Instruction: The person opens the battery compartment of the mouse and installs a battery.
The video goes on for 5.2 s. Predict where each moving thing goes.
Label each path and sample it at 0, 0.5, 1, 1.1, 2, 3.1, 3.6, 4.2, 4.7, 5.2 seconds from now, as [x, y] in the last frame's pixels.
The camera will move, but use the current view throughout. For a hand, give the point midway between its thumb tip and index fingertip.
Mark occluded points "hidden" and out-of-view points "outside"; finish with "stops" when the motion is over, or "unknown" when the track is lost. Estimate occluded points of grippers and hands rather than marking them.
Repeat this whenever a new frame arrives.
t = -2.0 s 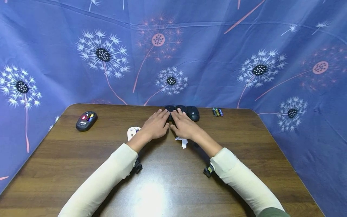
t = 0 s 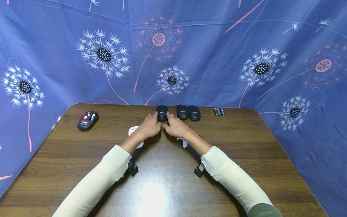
black wireless mouse: [162, 113] [162, 114] [164, 117] [164, 116] [166, 119] [168, 128] stops
black battery cover: hidden hidden hidden hidden hidden [168, 118] [166, 120] [167, 118] [171, 115] [182, 117]
left hand: [160, 116] [160, 118] [162, 117] [162, 117] [166, 117] [169, 122] stops
right hand: [168, 117] [170, 117] [172, 116] [172, 116] [173, 117] [172, 122] [170, 123] [170, 121] [174, 116] [185, 119]

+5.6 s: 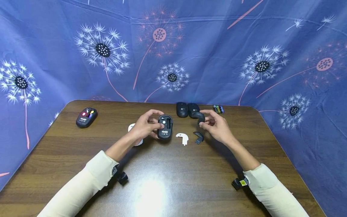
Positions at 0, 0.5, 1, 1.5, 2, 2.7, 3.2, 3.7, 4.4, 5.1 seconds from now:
black battery cover: [199, 116] [225, 119] [237, 124] [248, 126] [251, 126] hidden hidden hidden hidden hidden
right hand: [204, 118] [230, 121] [243, 125] [254, 126] [260, 127] [252, 113] [239, 111] [229, 110] [227, 109] [226, 107]

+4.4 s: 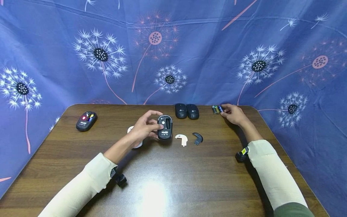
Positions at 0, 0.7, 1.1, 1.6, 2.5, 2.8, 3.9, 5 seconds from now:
blue battery: [221, 108] [222, 109] [223, 108] [226, 107] [227, 109] [223, 111] [193, 116] [172, 121]
right hand: [226, 109] [225, 108] [225, 107] [229, 106] [232, 108] [227, 110] [196, 117] [175, 120]

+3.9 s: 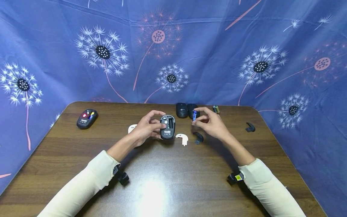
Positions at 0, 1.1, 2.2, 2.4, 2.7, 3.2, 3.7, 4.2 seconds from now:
blue battery: [194, 116] [174, 120] [174, 123] [175, 124] [174, 123] [172, 123] [168, 125] [168, 126]
right hand: [197, 116] [176, 119] [176, 119] [176, 119] [176, 118] [176, 119] [174, 121] [174, 124]

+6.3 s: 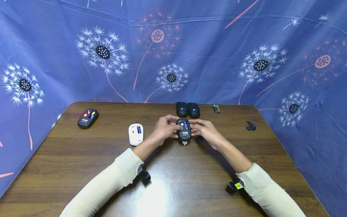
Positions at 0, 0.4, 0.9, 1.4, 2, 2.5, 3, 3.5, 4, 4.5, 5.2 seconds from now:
black wireless mouse: [184, 130] [189, 129] [197, 127] [210, 130] [224, 133] [233, 134] stops
blue battery: [187, 125] [192, 124] [200, 122] [213, 125] [226, 128] hidden hidden hidden hidden hidden hidden
left hand: [184, 124] [189, 124] [197, 122] [207, 123] [221, 128] [231, 133] [223, 129] [216, 122] [204, 118] [192, 116] [185, 114]
right hand: [193, 124] [199, 123] [207, 121] [220, 122] [232, 125] [240, 125] [243, 122] [240, 114] [230, 112] [212, 112] [192, 115]

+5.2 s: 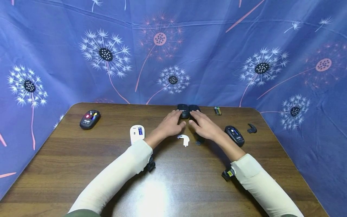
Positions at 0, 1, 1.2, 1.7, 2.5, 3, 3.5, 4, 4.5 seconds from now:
black wireless mouse: [183, 111] [179, 111] [176, 112] [168, 113] [167, 115] [168, 115] [168, 117] [170, 119] [172, 117]
left hand: [186, 116] [183, 117] [180, 118] [172, 121] [165, 114] [168, 116] [168, 120] [171, 117] [171, 113]
right hand: [194, 116] [186, 119] [182, 120] [174, 123] [172, 117] [172, 116] [172, 118] [175, 117] [177, 116]

